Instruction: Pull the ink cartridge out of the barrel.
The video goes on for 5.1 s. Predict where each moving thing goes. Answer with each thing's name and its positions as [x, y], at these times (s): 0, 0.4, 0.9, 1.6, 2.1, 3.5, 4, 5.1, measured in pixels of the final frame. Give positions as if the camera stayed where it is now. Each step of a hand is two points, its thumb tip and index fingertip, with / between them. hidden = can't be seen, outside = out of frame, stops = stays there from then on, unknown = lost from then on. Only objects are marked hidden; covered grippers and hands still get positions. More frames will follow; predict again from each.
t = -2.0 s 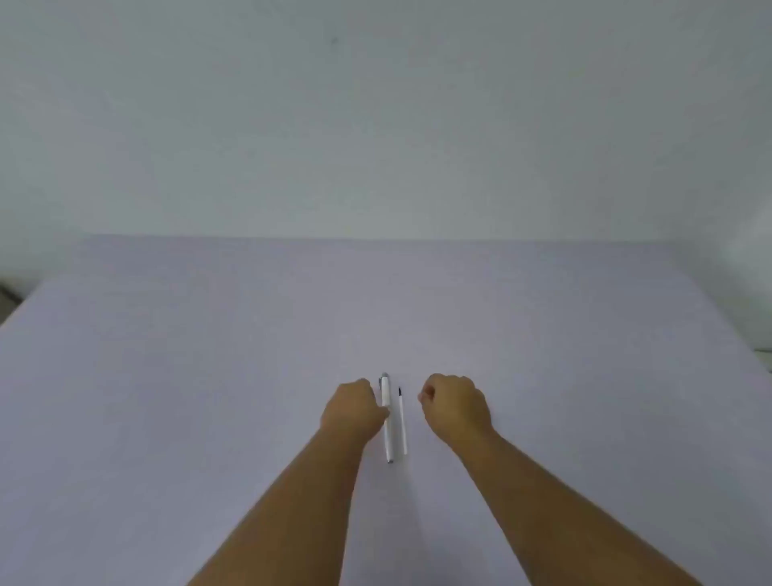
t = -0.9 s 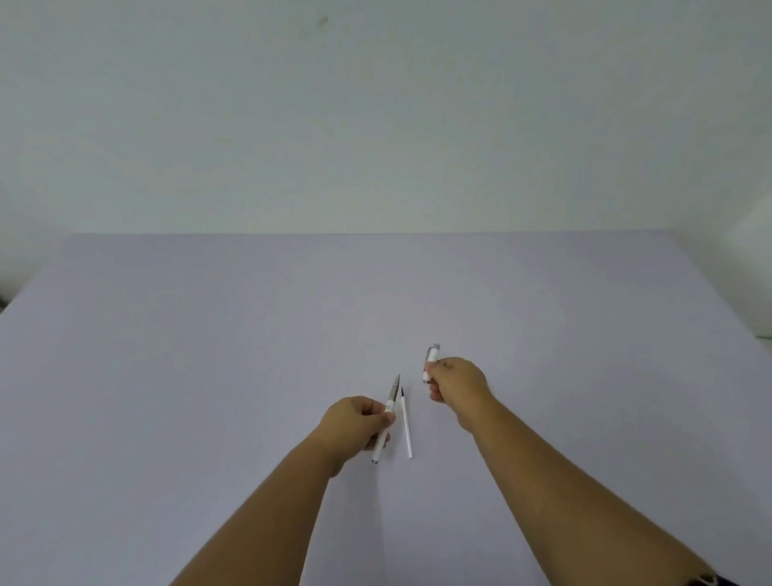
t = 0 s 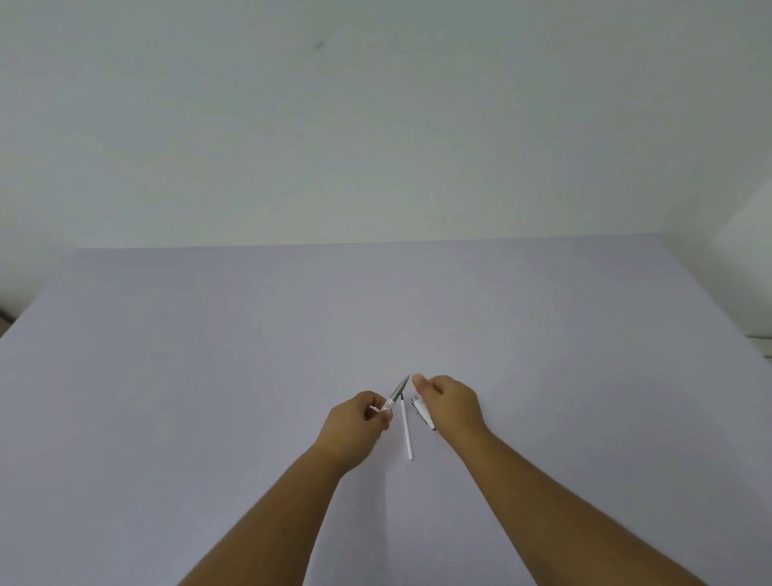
white pen barrel: [382, 411] [393, 395] [405, 396] [404, 385] [406, 388] [405, 393] [406, 393] [394, 388]
silver pen grip section: [399, 388] [413, 376] [420, 377] [417, 371] [423, 372] [421, 378] [424, 375] [445, 333]
left hand: [387, 407]/[389, 411] [394, 389]/[404, 401] [400, 394]/[415, 413] [400, 386]/[413, 407] [399, 387]/[411, 410] [400, 388]/[412, 413] [399, 389]/[413, 412] [394, 383]/[412, 383]
right hand: [416, 376]/[419, 400] [403, 366]/[405, 382] [410, 365]/[407, 379] [407, 357]/[410, 368] [416, 371]/[414, 367] [417, 361]/[420, 372] [422, 375]/[414, 361] [442, 330]/[446, 326]

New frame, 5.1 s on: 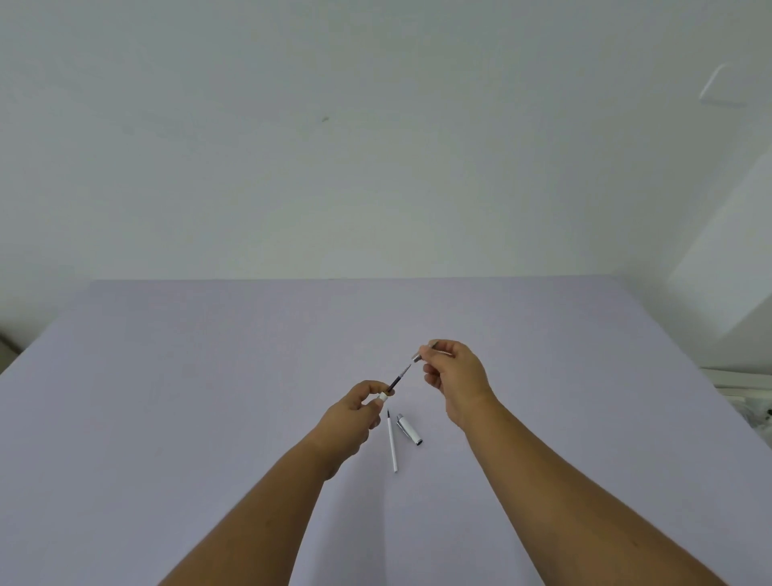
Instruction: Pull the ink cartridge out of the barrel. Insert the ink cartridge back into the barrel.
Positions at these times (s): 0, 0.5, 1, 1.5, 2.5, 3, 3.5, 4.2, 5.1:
white pen barrel: [380, 398] [375, 417] [379, 421] [387, 414] [378, 421] [370, 419] [356, 427] [374, 424] [375, 419]
silver pen grip section: [423, 352] [426, 421] [422, 426] [423, 428] [425, 431] [425, 431] [425, 431] hidden [420, 428]
clear ink cartridge with dark tip: [399, 377] [391, 401] [394, 406] [401, 402] [439, 445] [440, 443] stops
white ink cartridge: [392, 441] [392, 441] [392, 441] [392, 441] [392, 441] [392, 441] [382, 433] [397, 394] [384, 399]
left hand: [380, 394]/[395, 394] [372, 411]/[387, 408] [376, 418]/[390, 414] [386, 411]/[399, 407] [376, 416]/[383, 415] [369, 411]/[376, 421] [359, 422]/[361, 424] [378, 421]/[381, 422] [380, 418]/[384, 404]
right hand: [421, 350]/[425, 347] [430, 423]/[428, 421] [429, 428]/[426, 422] [401, 400]/[396, 397] [433, 421]/[434, 417] [424, 408]/[424, 413] [399, 448]/[395, 448] [392, 405]/[389, 407] [431, 415]/[431, 425]

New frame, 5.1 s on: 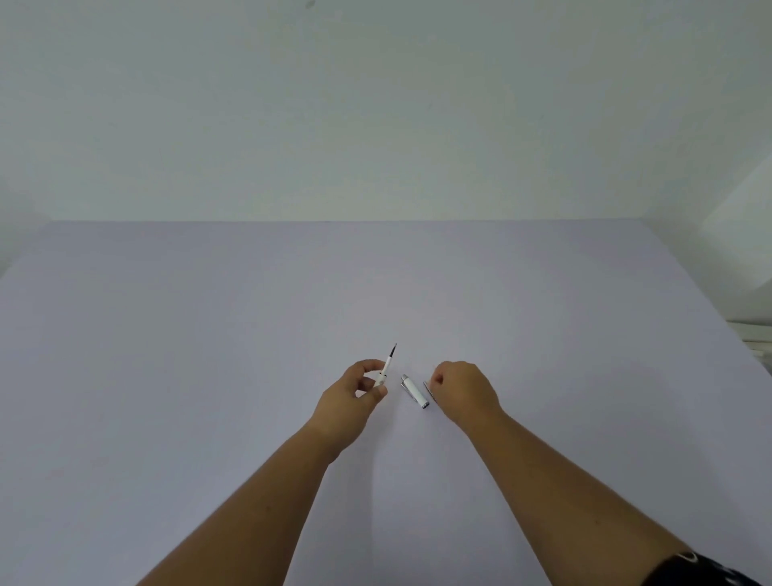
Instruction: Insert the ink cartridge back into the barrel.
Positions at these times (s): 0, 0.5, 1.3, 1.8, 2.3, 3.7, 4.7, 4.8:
white pen barrel: [378, 383] [381, 383] [394, 377] [394, 372] [401, 372] stops
silver pen grip section: [427, 389] [425, 345] [416, 339] [410, 349] [420, 355] stops
white ink cartridge: [388, 361] [393, 361] [405, 359] hidden hidden hidden hidden hidden
left hand: [384, 381]/[388, 366] [385, 380]/[391, 369] [400, 373]/[408, 362] [402, 375]/[399, 373] stops
right hand: [440, 376]/[439, 385] [430, 340]/[423, 345] [417, 332]/[415, 335] [412, 346]/[404, 343] [406, 344]/[412, 354] [407, 344]/[410, 356] [414, 344]/[408, 344] [410, 344]/[413, 359]

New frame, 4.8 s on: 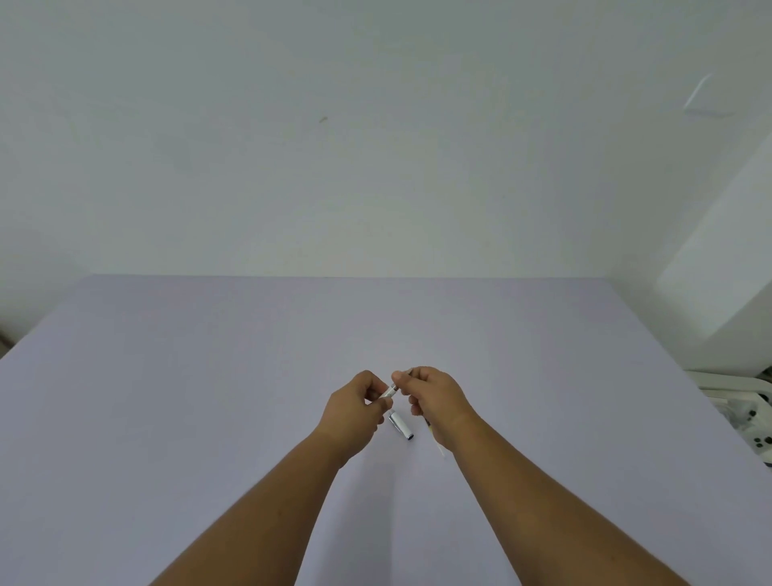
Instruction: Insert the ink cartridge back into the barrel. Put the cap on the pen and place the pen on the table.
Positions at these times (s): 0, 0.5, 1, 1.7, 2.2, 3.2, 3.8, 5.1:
white pen barrel: [387, 394] [388, 393] [390, 392] [379, 396] [366, 425] [378, 423] [381, 425] [386, 442]
white pen cap with clip: [402, 426] [402, 426] [402, 426] [402, 426] [395, 415] [395, 365] [399, 373] [386, 400]
silver pen grip section: [402, 379] [405, 378] [407, 378] [391, 381] [377, 385] [390, 388] hidden hidden
clear ink cartridge with dark tip: [432, 431] [432, 431] [432, 431] [432, 431] [432, 431] [432, 431] [432, 431] [424, 418]
left hand: [386, 396]/[386, 398] [388, 395]/[388, 396] [389, 394]/[389, 395] [378, 401]/[379, 395] [374, 412]/[380, 406] [386, 408]/[392, 404] [389, 410]/[395, 405] [388, 427]/[384, 426]
right hand: [394, 372]/[396, 385] [395, 364]/[395, 378] [396, 366]/[401, 385] [400, 359]/[397, 378] [396, 410]/[402, 409] [394, 363]/[392, 364] [393, 370]/[390, 371] [435, 428]/[433, 424]

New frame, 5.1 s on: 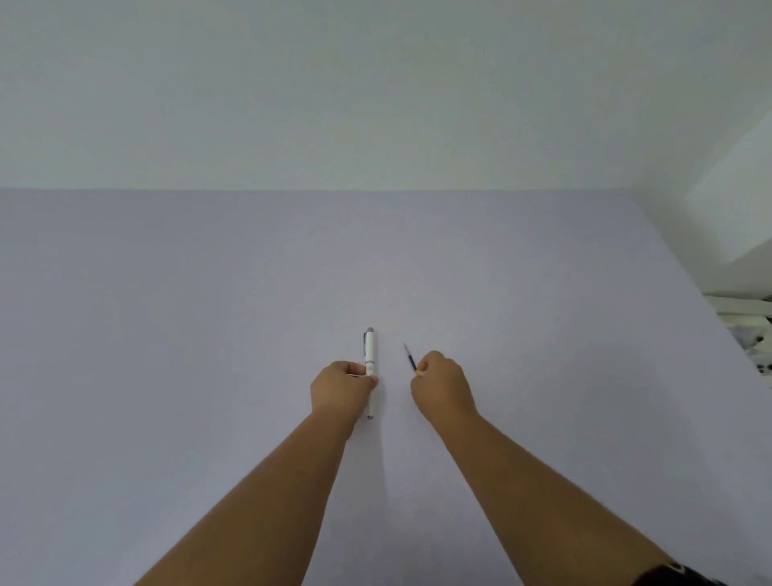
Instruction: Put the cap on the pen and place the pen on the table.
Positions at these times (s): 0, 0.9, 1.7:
clear ink cartridge with dark tip: [414, 365] [395, 366] [394, 366]
right hand: [426, 375]/[424, 369] [403, 376]/[400, 375] [398, 376]/[400, 374]

